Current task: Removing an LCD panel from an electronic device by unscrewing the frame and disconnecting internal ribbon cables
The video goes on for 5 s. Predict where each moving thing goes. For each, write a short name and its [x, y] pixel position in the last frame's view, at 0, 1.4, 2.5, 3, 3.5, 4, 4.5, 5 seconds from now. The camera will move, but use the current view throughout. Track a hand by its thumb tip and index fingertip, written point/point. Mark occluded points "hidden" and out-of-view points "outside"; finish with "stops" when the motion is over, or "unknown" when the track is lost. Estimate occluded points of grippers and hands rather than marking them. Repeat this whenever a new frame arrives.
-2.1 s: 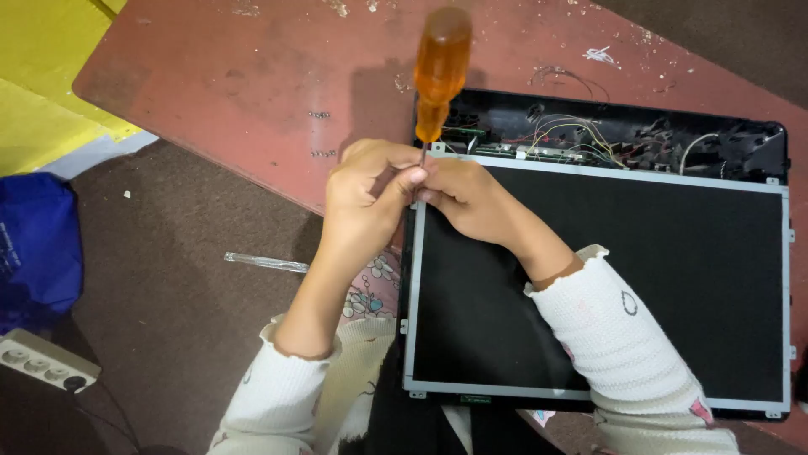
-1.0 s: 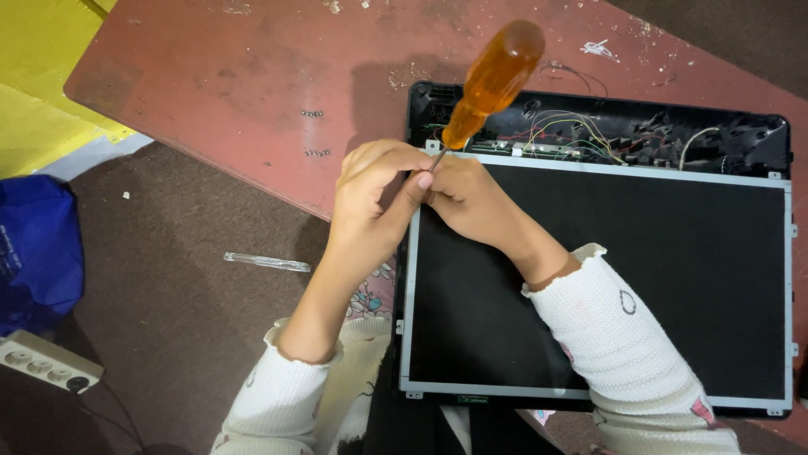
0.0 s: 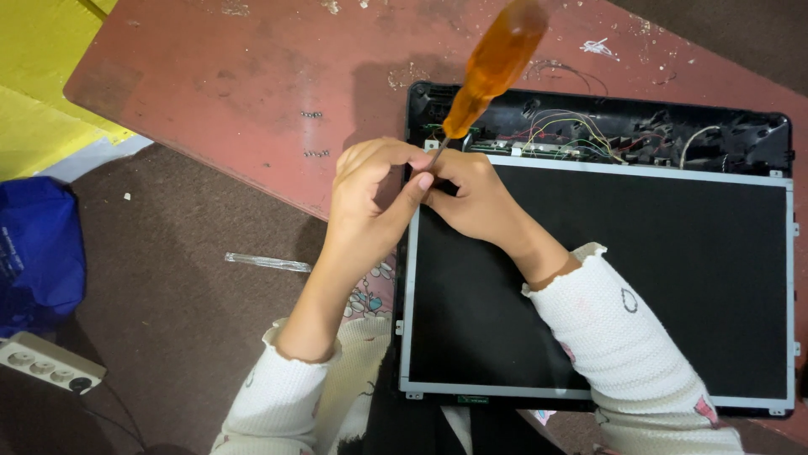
orange-handled screwdriver: [465, 111] [433, 115] [446, 109] [431, 103] [427, 114] [415, 113] [412, 102] [415, 104]
left hand: [435, 172]/[430, 159] [430, 175]/[415, 168] [422, 171]/[429, 154] [422, 170]/[423, 164] [426, 175]/[414, 167] [416, 176]/[424, 165] [411, 173]/[420, 165] [417, 175]/[415, 168]

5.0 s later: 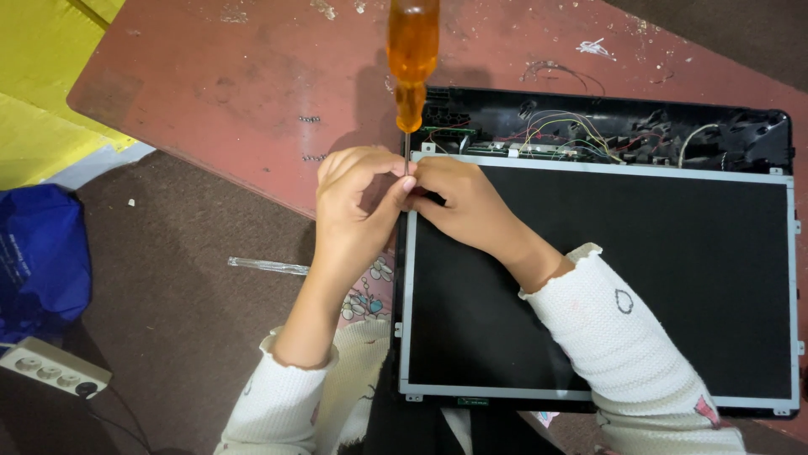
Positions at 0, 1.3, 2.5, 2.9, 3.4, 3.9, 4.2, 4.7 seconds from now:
orange-handled screwdriver: [410, 106] [426, 124] [429, 156] [438, 133] [425, 140] [415, 157] [427, 127] [413, 121]
left hand: [413, 177]/[411, 170] [421, 180]/[407, 176] [429, 192]/[408, 188] [423, 188]/[417, 179] [423, 187]/[418, 181] [433, 194]/[400, 188] [423, 189]/[415, 180] [413, 185]/[410, 180]
right hand: [403, 197]/[405, 196] [410, 194]/[411, 200] [414, 193]/[417, 200] [414, 192]/[412, 200] [409, 197]/[402, 206] [409, 192]/[413, 208] [415, 186]/[411, 203] [410, 195]/[420, 208]

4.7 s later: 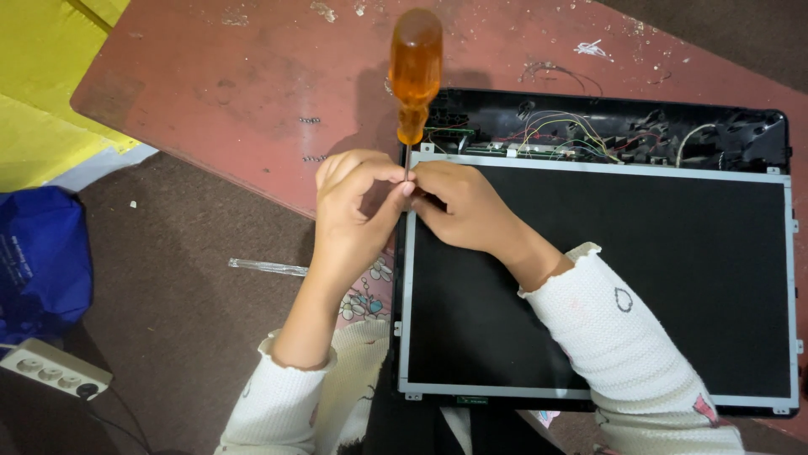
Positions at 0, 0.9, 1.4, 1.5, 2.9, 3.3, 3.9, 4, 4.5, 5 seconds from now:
orange-handled screwdriver: [412, 119] [445, 147] [430, 142] [420, 145] [535, 81] [537, 96] [538, 107] [541, 109] stops
left hand: [412, 183]/[409, 178] [427, 188]/[418, 181] [425, 187]/[409, 184] [424, 186]/[405, 183] [289, 173]/[292, 167] [289, 170]/[279, 163] [287, 168]/[280, 161] [288, 170]/[281, 162] [291, 165]/[284, 160] [292, 161]/[288, 159]
right hand: [409, 193]/[419, 206] [411, 190]/[411, 208] [411, 196]/[412, 198] [409, 194]/[407, 198] [405, 175]/[405, 175] [407, 176]/[408, 176] [410, 185]/[411, 188] stops

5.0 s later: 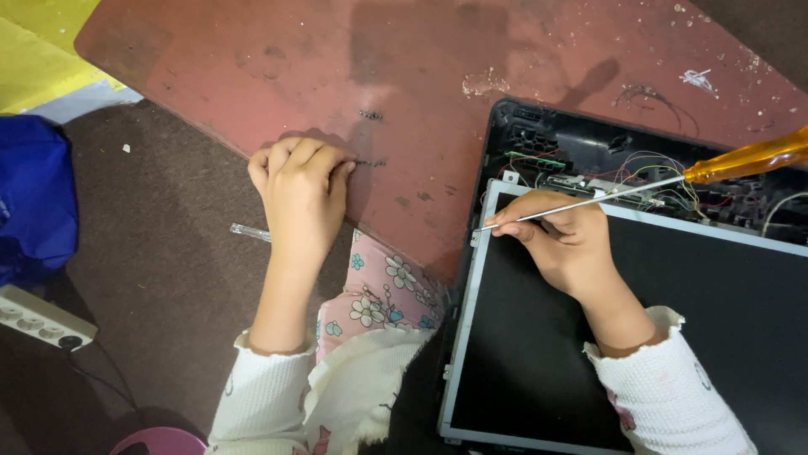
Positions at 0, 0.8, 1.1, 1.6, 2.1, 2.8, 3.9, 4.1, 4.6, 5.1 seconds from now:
orange-handled screwdriver: [697, 174] [695, 162] [675, 167] [641, 119] [595, 103] [538, 87] [540, 139] [536, 136] [534, 108] [539, 109]
left hand: [352, 163]/[349, 162] [424, 187]/[435, 153] [466, 179]/[486, 156] [588, 160]/[619, 108] [628, 151]/[640, 98] [532, 150]/[531, 150] [533, 170]/[525, 155] [531, 170]/[531, 162] [517, 160]/[525, 152] [518, 161]/[517, 156]
right hand: [500, 223]/[498, 224] [529, 172]/[522, 175] [519, 172]/[511, 174] [539, 176]/[548, 186] [533, 177]/[542, 197] [516, 162]/[502, 161] [507, 160]/[515, 181] [515, 152]/[528, 185] [502, 167]/[508, 171] [506, 155]/[509, 169]

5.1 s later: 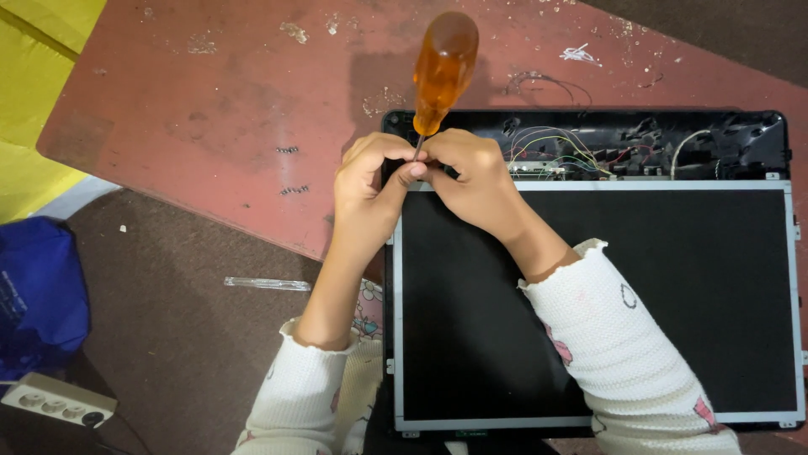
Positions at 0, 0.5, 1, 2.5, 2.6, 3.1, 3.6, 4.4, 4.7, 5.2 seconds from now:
orange-handled screwdriver: [431, 111] [432, 113] [426, 110] [447, 104] [440, 106] [430, 127] [441, 115] [416, 136] [407, 120] [434, 117]
left hand: [425, 160]/[422, 156] [423, 162]/[415, 160] [428, 163]/[414, 163] [424, 147]/[431, 137] [421, 148]/[434, 138] [431, 157]/[418, 153] [435, 159]/[418, 154] [429, 167]/[414, 160] [427, 165]/[417, 160] [422, 162]/[421, 154]
right hand: [418, 157]/[422, 169] [419, 159]/[424, 176] [412, 169]/[417, 166] [433, 161]/[425, 184] [432, 160]/[426, 186] [414, 175]/[415, 169] [426, 161]/[419, 172] [417, 164]/[418, 173] [420, 155]/[412, 171] [414, 162]/[412, 166]

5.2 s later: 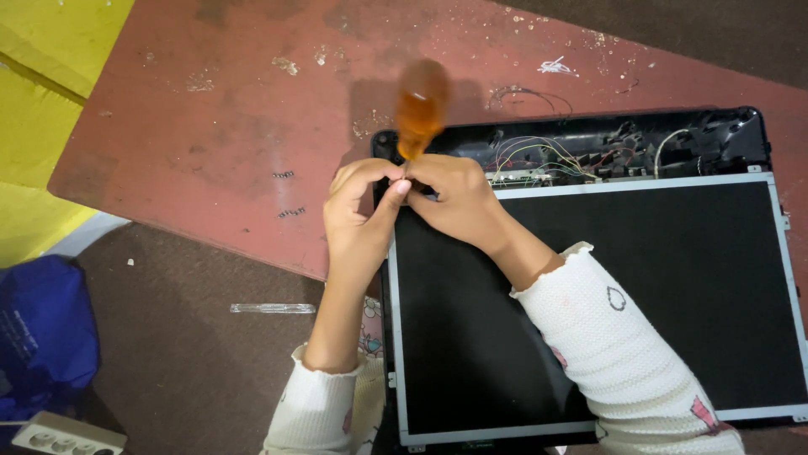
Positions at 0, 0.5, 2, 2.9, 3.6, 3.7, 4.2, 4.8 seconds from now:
orange-handled screwdriver: [413, 138] [417, 135] [504, 73] [509, 59] [500, 63] [498, 63] [494, 70] [500, 75]
small dark screw: hidden hidden [404, 190] [403, 194] [272, 230] [271, 228] [272, 226] [278, 226]
left hand: [405, 180]/[403, 173] [410, 186]/[397, 171] [409, 208]/[402, 188] [409, 198]/[399, 195] [270, 230]/[269, 236] [271, 227]/[269, 233] [273, 225]/[270, 226] [270, 231]/[274, 229]
right hand: [398, 180]/[396, 183] [404, 178]/[399, 196] [420, 162]/[411, 170] [425, 164]/[426, 171] [423, 177]/[423, 178] [423, 176]/[422, 178] [416, 182]/[416, 182] [423, 183]/[422, 186]

